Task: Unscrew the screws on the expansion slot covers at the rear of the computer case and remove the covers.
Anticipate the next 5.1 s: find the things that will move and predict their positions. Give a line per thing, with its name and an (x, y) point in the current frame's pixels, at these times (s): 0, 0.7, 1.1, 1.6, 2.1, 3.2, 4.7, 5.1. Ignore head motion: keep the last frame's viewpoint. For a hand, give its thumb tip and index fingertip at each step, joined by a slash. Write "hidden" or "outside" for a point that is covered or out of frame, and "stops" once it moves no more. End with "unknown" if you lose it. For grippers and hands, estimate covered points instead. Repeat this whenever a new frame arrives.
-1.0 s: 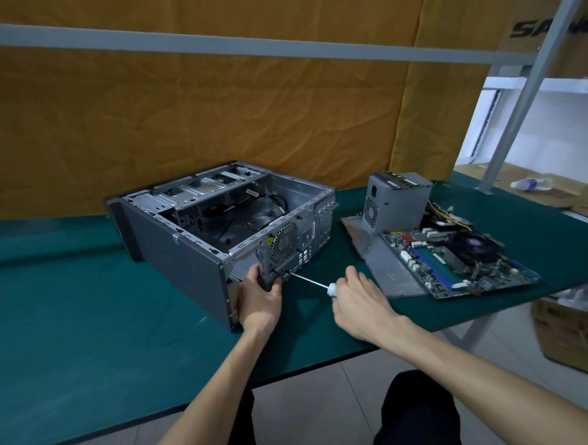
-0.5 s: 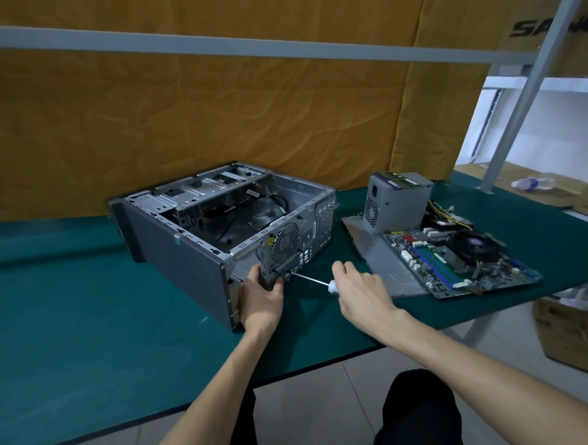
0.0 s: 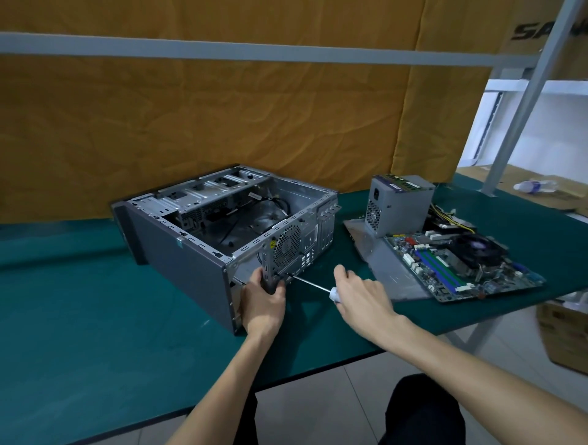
white-handled screwdriver: (334, 293) (335, 293) (338, 274) (359, 292) stops
short black cable with white connector: hidden hidden hidden hidden hidden hidden (385, 258) (373, 242)
left hand: (280, 280)/(275, 279) (281, 280)/(274, 285) (279, 288)/(272, 288) (278, 289)/(278, 273) (279, 289)/(277, 274) (278, 289)/(277, 280) (293, 232)/(299, 219) (307, 210)/(305, 214)
right hand: (337, 291)/(339, 278) (331, 295)/(339, 289) (327, 280)/(342, 270) (290, 271)/(292, 287) (287, 281)/(291, 280) (370, 252)/(371, 260) (377, 236)/(382, 255) (401, 240)/(407, 249)

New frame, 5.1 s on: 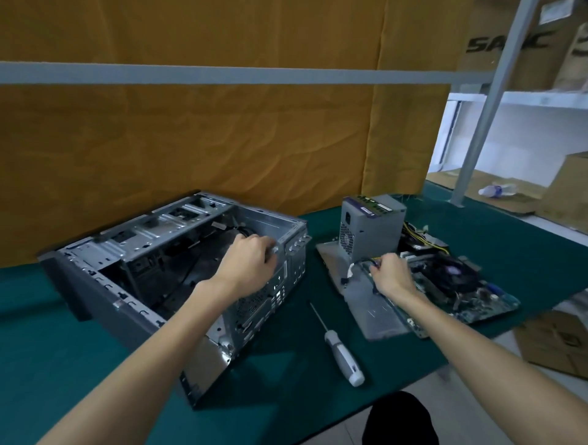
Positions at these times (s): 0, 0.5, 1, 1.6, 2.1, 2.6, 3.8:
open gray computer case: (184, 280) (184, 281) (195, 305) (194, 301) (198, 299) (213, 307) (232, 316)
white-handled screwdriver: (335, 344) (335, 344) (335, 344) (388, 323) (378, 308) hidden hidden
left hand: (272, 250)/(271, 252) (266, 267)/(275, 256) (304, 265)/(293, 274) (306, 261)/(294, 276) (300, 263)/(293, 282) (310, 287)/(304, 299) (335, 317)/(320, 320)
right hand: (376, 268)/(383, 279) (289, 228)/(288, 228) (321, 250)/(332, 236) (377, 324)/(391, 320) (322, 237)/(324, 237) (319, 285)/(330, 256) (340, 274)/(345, 280)

